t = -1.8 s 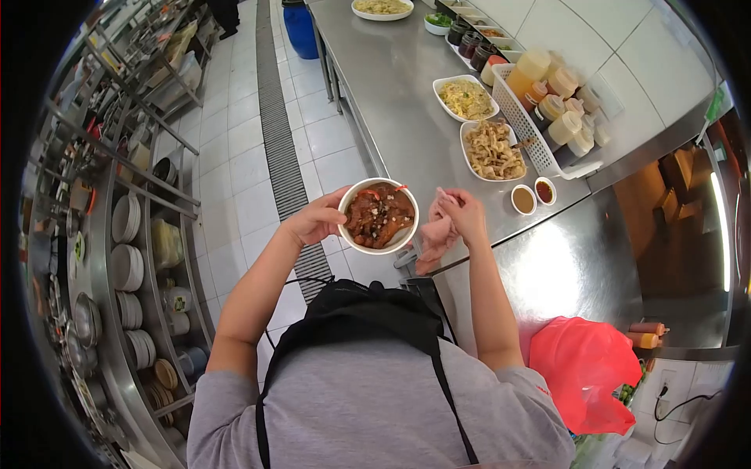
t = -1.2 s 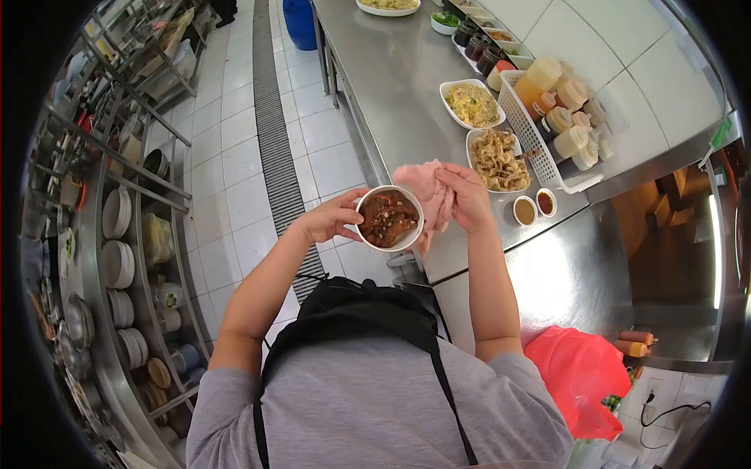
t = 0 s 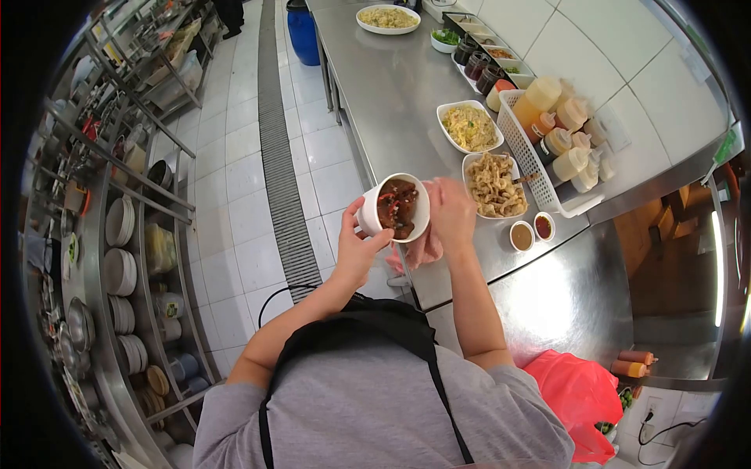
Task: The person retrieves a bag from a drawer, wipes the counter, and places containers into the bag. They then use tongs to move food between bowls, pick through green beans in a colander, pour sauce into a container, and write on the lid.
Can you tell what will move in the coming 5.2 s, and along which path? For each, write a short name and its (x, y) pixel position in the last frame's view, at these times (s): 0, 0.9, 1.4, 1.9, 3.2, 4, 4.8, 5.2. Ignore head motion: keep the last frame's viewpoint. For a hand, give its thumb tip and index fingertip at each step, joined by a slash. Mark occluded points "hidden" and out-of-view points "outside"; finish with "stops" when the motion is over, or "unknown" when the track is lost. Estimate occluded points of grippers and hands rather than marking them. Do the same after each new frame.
white paper takeaway bowl of braised meat: (395, 209) (382, 199) (358, 166) (391, 57) (440, 43) (440, 43) (404, 62) (434, 103)
pink cleaning cloth: (422, 240) (414, 238) (423, 199) (426, 207) stops
small metal spoon: hidden hidden hidden hidden (477, 43) (458, 26) hidden hidden
left hand: (393, 231)/(364, 197) (384, 225)/(351, 191) (324, 172)/(349, 161) (372, 54)/(376, 58) (434, 38)/(428, 44) (432, 39)/(428, 44) (385, 54)/(393, 58) (412, 97)/(418, 93)
right hand: (433, 184)/(434, 184) (423, 191)/(432, 192) (431, 200)/(437, 191) (496, 37)/(501, 37) (488, 41)/(485, 42) (476, 23)/(474, 26) (568, 148)/(594, 169) (560, 159)/(587, 172)

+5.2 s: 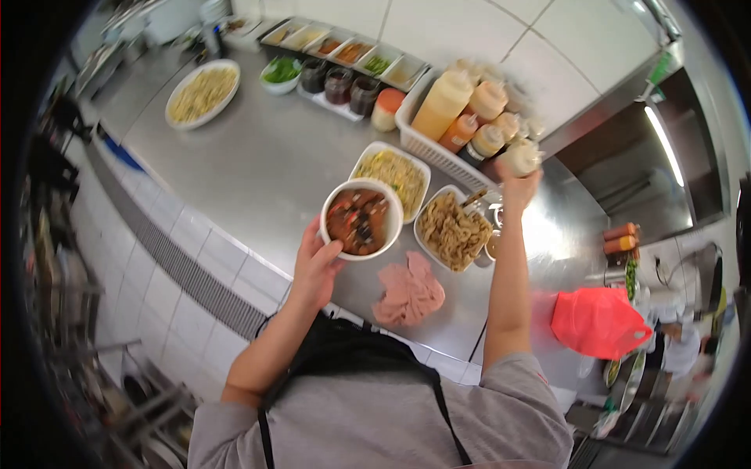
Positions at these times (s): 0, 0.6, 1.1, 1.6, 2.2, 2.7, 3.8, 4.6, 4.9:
white paper takeaway bowl of braised meat: (361, 219) (427, 254) (433, 255) (459, 261) (448, 315) (511, 364) (542, 358) (557, 367) (546, 356)
pink cleaning cloth: (410, 291) (410, 291) (410, 291) (410, 291) (410, 291) (410, 291) (410, 291) (419, 281) (428, 286)
squeeze bottle of amber sauce: (514, 162) (539, 254) (553, 257) (557, 191) hidden hidden (511, 158) stops
clear round plastic lid: hidden hidden hidden hidden hidden (597, 381) (565, 369) (566, 373) (552, 359)
left hand: (339, 240)/(327, 210) (431, 289)/(401, 260) (434, 296)/(407, 267) (465, 298)/(441, 267) (459, 349)/(453, 323) (517, 381)/(514, 359) (557, 347)/(557, 340) (417, 289)/(400, 274) (425, 295)/(420, 287)
right hand: (499, 160)/(530, 156) (514, 265)/(501, 253) (535, 264)/(527, 249) (553, 197)/(578, 167) (554, 233)/(545, 233) (564, 396)/(582, 392) (546, 378)/(566, 348) (559, 379)/(568, 358) (567, 353)/(568, 344)

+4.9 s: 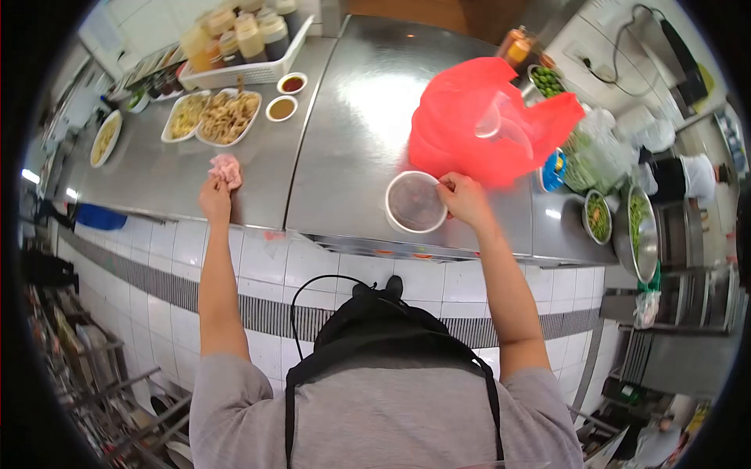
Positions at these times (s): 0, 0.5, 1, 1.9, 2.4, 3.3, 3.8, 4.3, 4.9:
white paper takeaway bowl of braised meat: (417, 203) (395, 193) (395, 193) (395, 193) (395, 193) (395, 193) (388, 200) (448, 212) (562, 209)
clear round plastic lid: (417, 200) (397, 191) (397, 191) (397, 191) (397, 191) (397, 191) (387, 198) (446, 208) (556, 205)
left hand: (224, 179)/(219, 175) (433, 220)/(438, 194) (553, 185)/(550, 172) (554, 179)/(549, 176) (569, 183)/(567, 179) (307, 180)/(288, 168) (359, 199)/(347, 186) (426, 225)/(431, 203) (521, 221)/(521, 209)
right hand: (439, 186)/(440, 174) (560, 203)/(555, 199) (558, 170)/(555, 174) (537, 271)/(535, 272) (538, 264)/(537, 266) (442, 195)/(443, 198) (417, 207)/(416, 215) (464, 225)/(464, 219) (683, 106)/(689, 104)

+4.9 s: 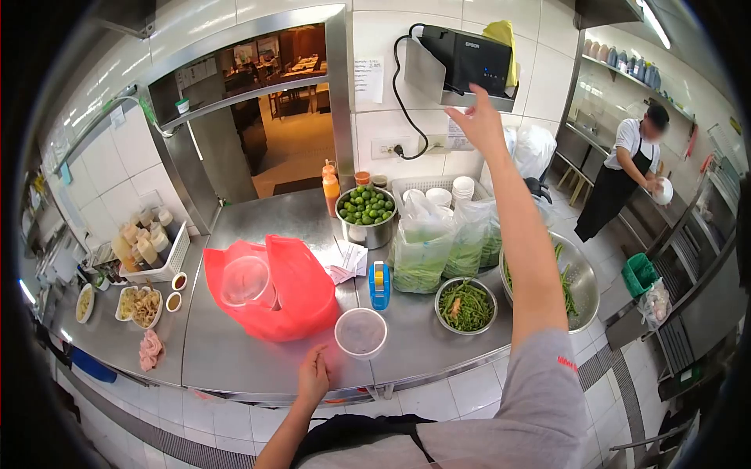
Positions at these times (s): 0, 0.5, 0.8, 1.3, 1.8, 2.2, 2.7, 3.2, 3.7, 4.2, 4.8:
black marker pen: hidden (392, 327) (409, 365) (379, 304) (407, 297) (363, 314) (361, 318) (362, 316) (363, 315) (369, 311) (369, 312)
left hand: (327, 358)/(326, 346) (353, 340)/(342, 324) (396, 385)/(386, 385) (341, 331)/(341, 347) stops
right hand: (455, 104)/(467, 91) (404, 323)/(404, 320) (386, 350)/(398, 362) (356, 292)/(353, 300) (393, 280)/(383, 286) (337, 315)/(353, 322) (339, 320)/(353, 326) (342, 318)/(357, 323) (343, 317)/(357, 322) (348, 314)/(361, 320) (349, 315)/(362, 320)

